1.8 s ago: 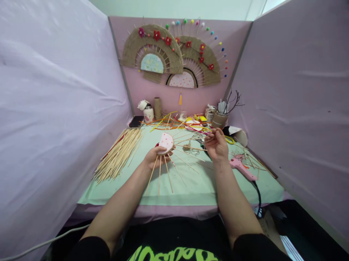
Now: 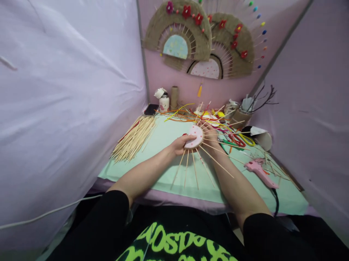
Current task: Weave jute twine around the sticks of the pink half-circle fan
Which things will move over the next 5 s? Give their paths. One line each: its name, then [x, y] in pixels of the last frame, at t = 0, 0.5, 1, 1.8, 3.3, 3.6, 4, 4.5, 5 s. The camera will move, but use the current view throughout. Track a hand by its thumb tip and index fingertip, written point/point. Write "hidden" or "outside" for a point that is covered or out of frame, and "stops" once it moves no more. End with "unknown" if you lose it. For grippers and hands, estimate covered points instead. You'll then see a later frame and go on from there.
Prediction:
pink half-circle fan with sticks and red tassel: [195, 137] [194, 143] [193, 143] [191, 139] [193, 148] [194, 148] [193, 147] [196, 150] [197, 151]
left hand: [198, 138]/[200, 137] [197, 144]/[199, 142] [195, 144]/[200, 140] [195, 140]/[198, 137] [192, 142]/[202, 146] [194, 144]/[203, 144] [195, 144]/[202, 139] [199, 148]/[204, 148] [199, 149]/[206, 149]
right hand: [199, 124]/[203, 119] [206, 120]/[209, 117] [214, 118]/[216, 114] [241, 117]/[243, 115] [199, 125]/[200, 121] [203, 124]/[206, 120] [210, 121]/[214, 117] [240, 116]/[244, 113] [217, 121]/[219, 115]

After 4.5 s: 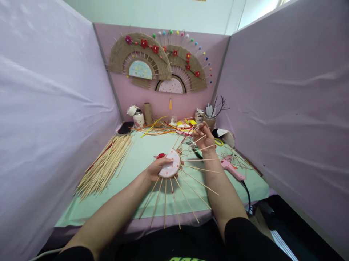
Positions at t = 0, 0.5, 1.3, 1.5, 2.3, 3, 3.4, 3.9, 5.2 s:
pink half-circle fan with sticks and red tassel: [172, 163] [172, 165] [171, 165] [172, 165] [174, 164] [165, 153] [159, 150] [165, 154] [162, 150]
jute twine with small wound bundle: [181, 152] [180, 152] hidden hidden [182, 151] [178, 151] [175, 152] [176, 151] [173, 150]
left hand: [174, 161]/[179, 159] [173, 162]/[180, 160] [172, 163]/[179, 153] [174, 162]/[176, 149] [177, 162]/[177, 150] [167, 151]/[162, 137] [161, 148]/[156, 134] [168, 150]/[160, 138] [161, 146]/[161, 160]
right hand: [203, 125]/[205, 122] [186, 132]/[187, 126] [170, 139]/[170, 133] [173, 137]/[174, 131] [199, 127]/[200, 125] [184, 135]/[185, 136] [176, 151]/[175, 151] [168, 147]/[167, 142] [168, 143]/[163, 146]

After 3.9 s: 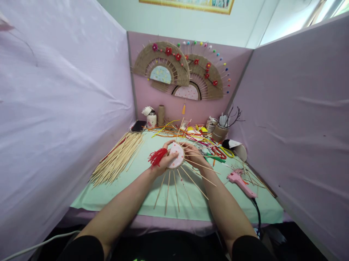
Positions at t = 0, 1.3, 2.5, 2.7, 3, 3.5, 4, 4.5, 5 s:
pink half-circle fan with sticks and red tassel: [176, 156] [173, 152] [171, 156] [171, 156] [170, 158] [171, 161] [170, 160] [174, 167] [170, 158]
left hand: [180, 153]/[173, 140] [173, 148]/[170, 161] [172, 150]/[170, 142] [172, 149]/[170, 143] [172, 152]/[170, 143] [170, 154]/[172, 146] [170, 153]/[171, 147] [175, 160]/[177, 155] [170, 150]/[169, 146]
right hand: [180, 150]/[179, 145] [179, 145]/[174, 148] [178, 149]/[177, 148] [178, 150]/[177, 148] [178, 150]/[177, 149] [180, 153]/[180, 152] [190, 147]/[193, 149] [207, 135]/[204, 134] [201, 136]/[202, 140]

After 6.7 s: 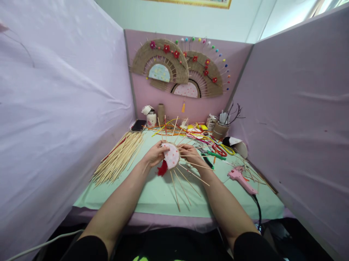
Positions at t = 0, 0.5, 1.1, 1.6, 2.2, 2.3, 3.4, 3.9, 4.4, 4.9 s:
pink half-circle fan with sticks and red tassel: [172, 155] [170, 157] [166, 155] [164, 155] [164, 154] [163, 153] [165, 150] [156, 143] [166, 150] [168, 151]
jute twine with small wound bundle: [187, 161] [186, 161] [189, 157] [189, 155] [188, 154] [188, 154] [188, 157] [187, 155] [187, 155] [183, 160]
left hand: [171, 148]/[167, 144] [170, 150]/[171, 142] [166, 147]/[168, 141] [166, 148]/[168, 142] [165, 146]/[167, 141] [164, 144]/[165, 140] [162, 141]/[163, 138] [150, 135]/[150, 132] [164, 142]/[163, 138] [167, 144]/[166, 139]
right hand: [177, 148]/[176, 150] [177, 151]/[176, 153] [184, 148]/[186, 150] [200, 135]/[200, 143] [201, 134]/[202, 141] [198, 136]/[200, 142] [197, 138]/[198, 140] [212, 138]/[214, 140] [196, 136]/[193, 135] [179, 148]/[176, 145]

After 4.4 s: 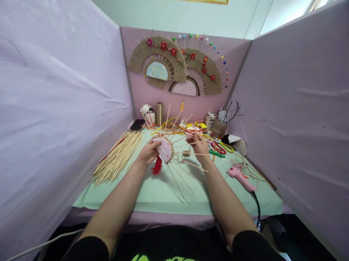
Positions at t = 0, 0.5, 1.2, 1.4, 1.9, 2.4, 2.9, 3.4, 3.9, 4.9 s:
pink half-circle fan with sticks and red tassel: [165, 149] [167, 150] [164, 153] [165, 154] [167, 155] [165, 152] [159, 150] [159, 151] [156, 148] [166, 149]
jute twine with small wound bundle: [186, 154] [182, 159] [180, 160] [180, 161] [181, 160] [181, 159] [184, 157] [187, 154] [186, 154] [180, 157]
left hand: [162, 141]/[162, 137] [165, 143]/[165, 138] [167, 144]/[166, 143] [168, 145]/[166, 145] [168, 147]/[166, 147] [165, 142]/[164, 142] [159, 140]/[160, 140] [162, 142]/[160, 142] [156, 137]/[153, 138] [163, 139]/[163, 139]
right hand: [194, 134]/[191, 133] [178, 147]/[174, 144] [174, 151]/[172, 150] [173, 151]/[172, 151] [174, 150]/[174, 150] [175, 151]/[173, 150] [181, 148]/[180, 147] [199, 134]/[200, 141] [191, 138]/[195, 144] [173, 153]/[171, 143]

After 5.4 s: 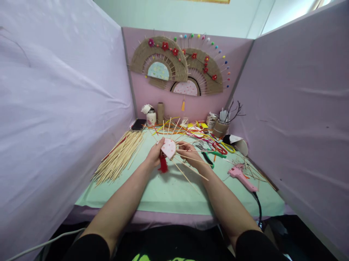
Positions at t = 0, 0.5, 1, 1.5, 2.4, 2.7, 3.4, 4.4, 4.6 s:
pink half-circle fan with sticks and red tassel: [169, 148] [170, 146] [167, 145] [163, 146] [163, 146] [162, 145] [157, 140] stops
left hand: [165, 138]/[167, 143] [171, 147]/[172, 145] [170, 147]/[170, 142] [166, 147]/[170, 141] [167, 147]/[166, 141] [166, 146]/[166, 141] [158, 139]/[159, 132] [156, 137]/[159, 133] [156, 137]/[159, 133]
right hand: [176, 151]/[175, 145] [179, 149]/[177, 143] [180, 149]/[178, 147] [179, 151]/[175, 152] [204, 136]/[204, 140] [206, 135]/[205, 135] [178, 160]/[176, 162] [181, 156]/[178, 160] [181, 155]/[178, 159]

